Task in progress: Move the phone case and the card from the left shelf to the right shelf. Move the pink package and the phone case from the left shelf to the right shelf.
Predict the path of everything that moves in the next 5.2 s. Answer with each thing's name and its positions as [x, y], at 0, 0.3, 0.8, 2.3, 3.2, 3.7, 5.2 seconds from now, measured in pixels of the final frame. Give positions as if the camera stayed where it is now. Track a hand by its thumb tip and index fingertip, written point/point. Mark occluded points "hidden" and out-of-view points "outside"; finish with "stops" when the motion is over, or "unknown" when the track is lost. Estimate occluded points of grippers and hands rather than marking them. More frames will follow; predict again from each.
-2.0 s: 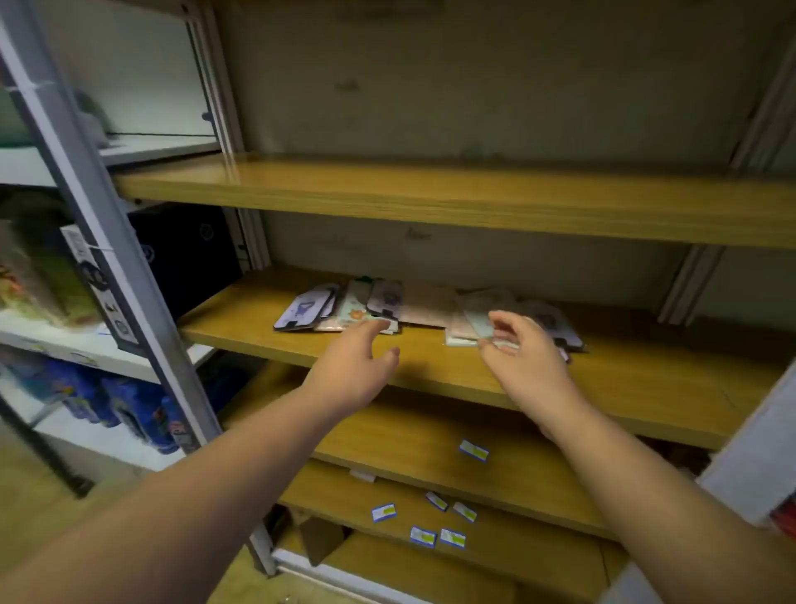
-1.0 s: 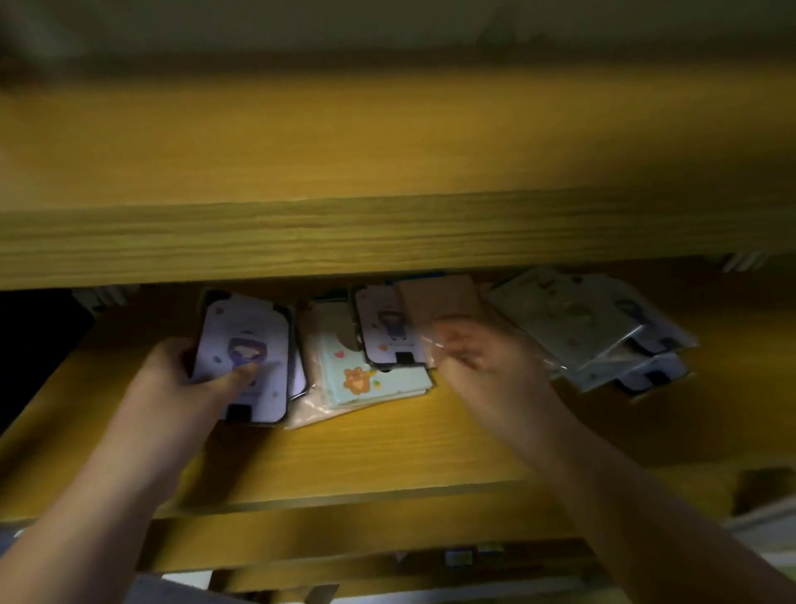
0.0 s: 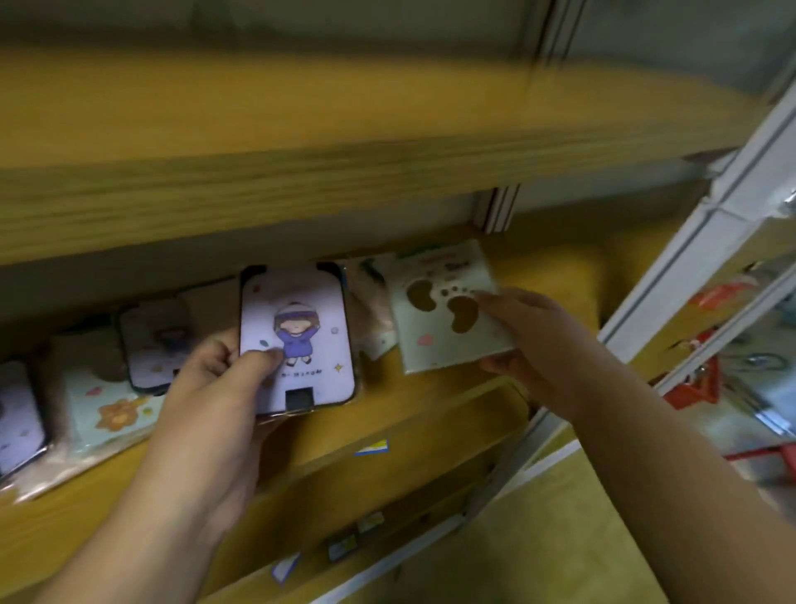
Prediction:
purple cartoon phone case: [296, 339] [512, 401] outside [695, 232] [685, 237] [685, 237] hidden
green Happy Day footprint card: [445, 308] [676, 382] outside [763, 215] [786, 209] hidden hidden
left hand: [279, 353]/[279, 339] [457, 404]/[462, 372] outside [700, 244]/[681, 226] [749, 256]/[721, 232] outside/[758, 318] [275, 363]/[223, 342]
right hand: [478, 299]/[471, 301] [753, 390]/[690, 378] outside [775, 214]/[759, 218] [764, 229]/[741, 214] [795, 300]/[763, 271] [419, 364]/[394, 333]

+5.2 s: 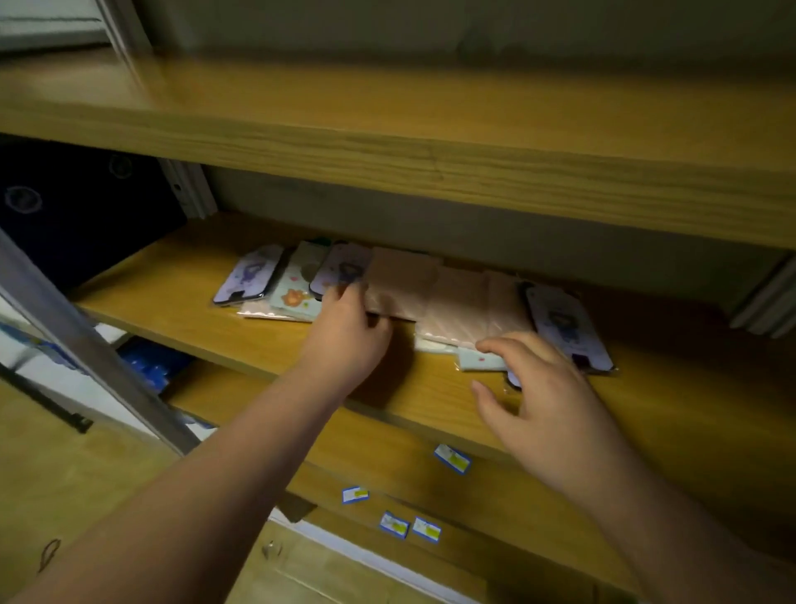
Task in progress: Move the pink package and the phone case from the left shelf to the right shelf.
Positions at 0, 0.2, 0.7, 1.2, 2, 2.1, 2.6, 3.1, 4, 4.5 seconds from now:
pink quilted package: [400, 283] [400, 283] [397, 275] [411, 276] [404, 272] [398, 277] [387, 295] [434, 321] outside hidden
left hand: [383, 319]/[366, 287] [384, 302]/[376, 293] [389, 293]/[378, 300] [402, 291]/[397, 287] [372, 296]/[386, 280] [372, 286]/[376, 281] [355, 301]/[361, 263] [395, 336]/[403, 300] outside/[678, 588] unknown
right hand: [474, 385]/[474, 347] [449, 370]/[453, 336] [430, 358]/[443, 329] [435, 361]/[444, 328] [469, 361]/[472, 330] [475, 358]/[478, 327] [566, 353]/[605, 351] [558, 337]/[572, 357] unknown

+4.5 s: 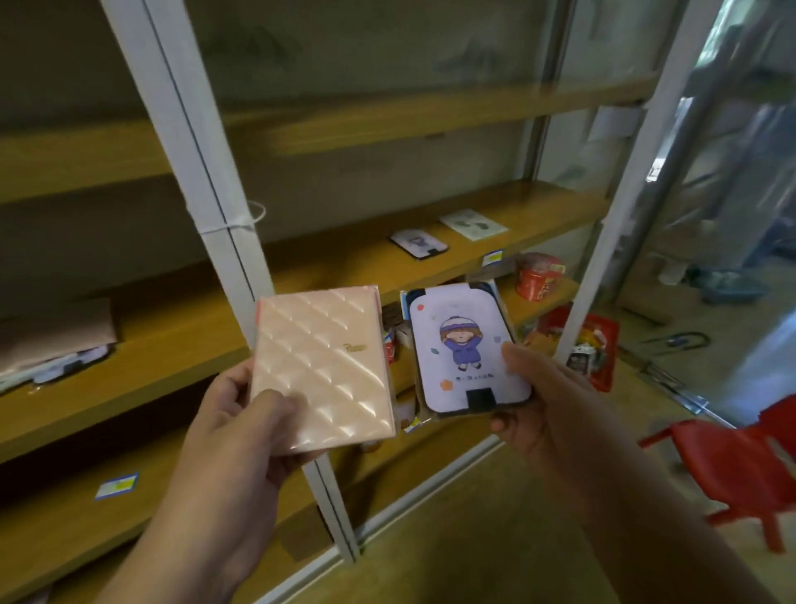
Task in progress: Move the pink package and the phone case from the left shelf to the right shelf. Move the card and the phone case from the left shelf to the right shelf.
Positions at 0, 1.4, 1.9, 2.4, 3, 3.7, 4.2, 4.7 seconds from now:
pink quilted package: [323, 367] [412, 250] [515, 216] [530, 209] stops
purple cartoon phone case: [465, 346] hidden [418, 241] stops
left hand: [294, 390]/[278, 353] [428, 233]/[416, 225] [537, 200]/[522, 193] [548, 197]/[541, 180] [461, 259]/[434, 238] [242, 425]/[186, 392] [5, 472]/outside outside
right hand: [503, 355]/[479, 357] [470, 219]/[467, 213] [586, 202]/[577, 185] [583, 199]/[568, 189] [501, 222]/[488, 209] [320, 354]/[294, 328] [70, 404]/[43, 377] outside

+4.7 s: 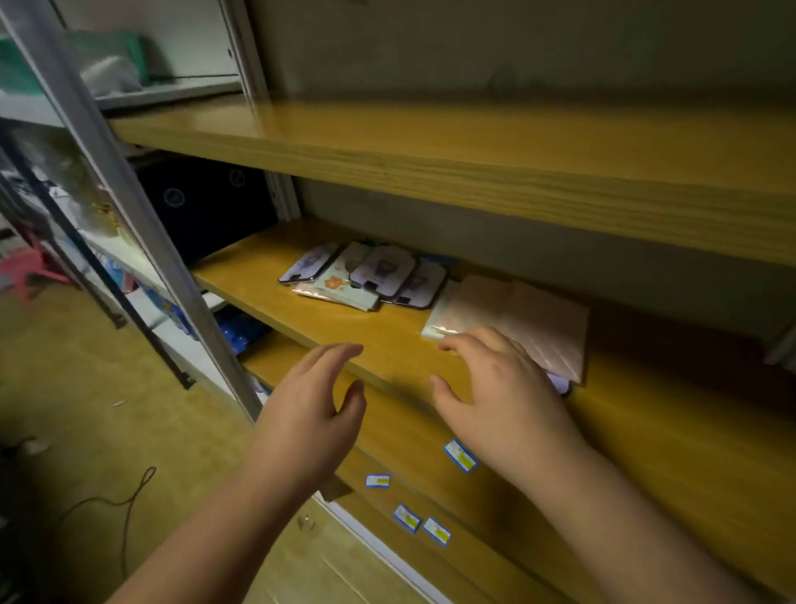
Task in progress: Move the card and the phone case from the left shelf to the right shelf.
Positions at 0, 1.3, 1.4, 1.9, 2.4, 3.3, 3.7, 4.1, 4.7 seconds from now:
green footprint card with hearts: [340, 278] [296, 236] [294, 241] [300, 248] [339, 278] outside hidden outside outside
purple cartoon phone case: [383, 269] [377, 261] [386, 265] [374, 272] [461, 312] hidden hidden hidden outside
left hand: [362, 381]/[363, 339] [282, 240]/[275, 233] [280, 248]/[272, 242] [282, 256]/[288, 251] [319, 293]/[332, 276] outside unknown
right hand: [434, 375]/[437, 341] [369, 268]/[383, 294] [353, 264]/[409, 280] [379, 267]/[384, 266] [467, 315]/[480, 312] unknown

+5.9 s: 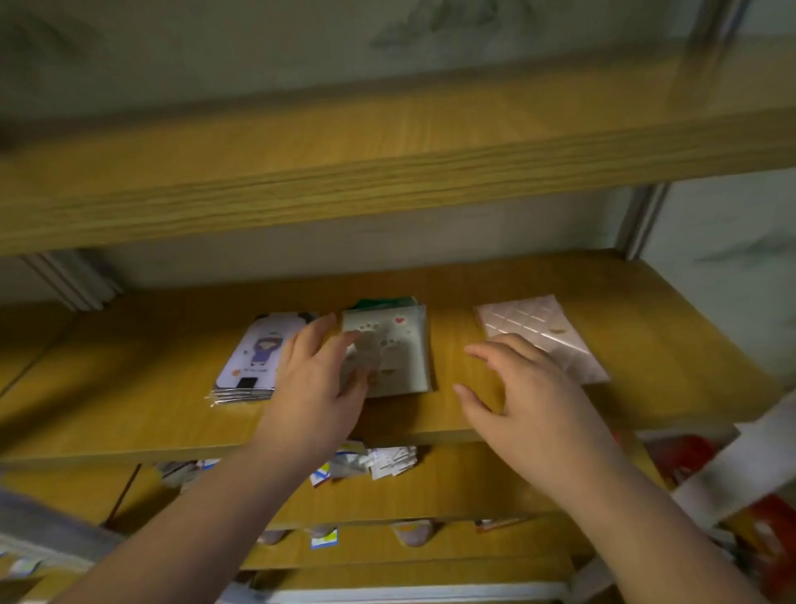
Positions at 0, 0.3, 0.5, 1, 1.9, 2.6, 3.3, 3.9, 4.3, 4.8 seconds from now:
left hand: [361, 368]/[357, 336] [246, 418]/[248, 378] [112, 449]/[95, 399] outside outside outside outside outside outside outside
right hand: [453, 387]/[458, 341] [344, 390]/[351, 351] [243, 413]/[254, 372] outside outside outside outside outside outside outside

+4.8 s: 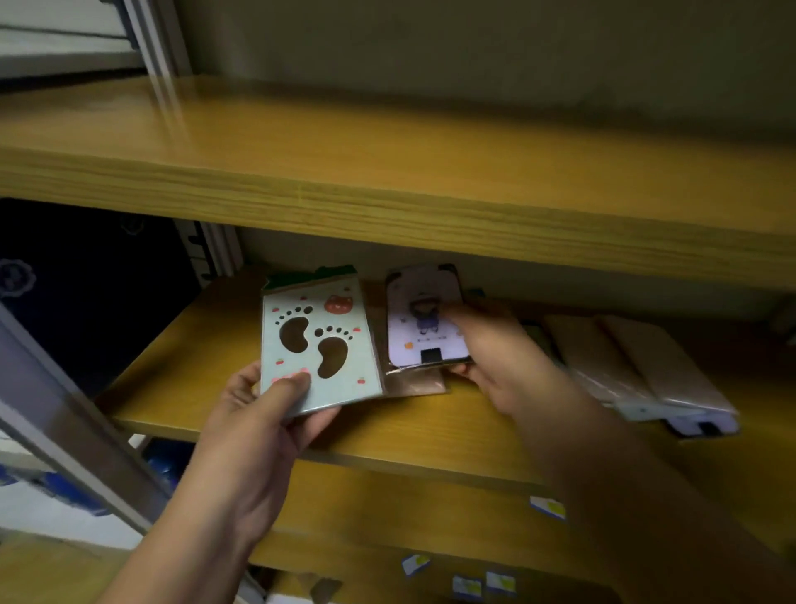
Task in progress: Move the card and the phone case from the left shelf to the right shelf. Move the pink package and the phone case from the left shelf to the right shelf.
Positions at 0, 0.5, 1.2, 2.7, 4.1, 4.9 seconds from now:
green footprint card with red bear: [317, 342] [617, 463] outside outside outside hidden
purple cartoon phone case: [425, 315] outside outside outside outside hidden
left hand: [305, 377]/[291, 354] [603, 507]/[579, 450] outside outside outside outside
right hand: [436, 312]/[431, 310] outside unknown

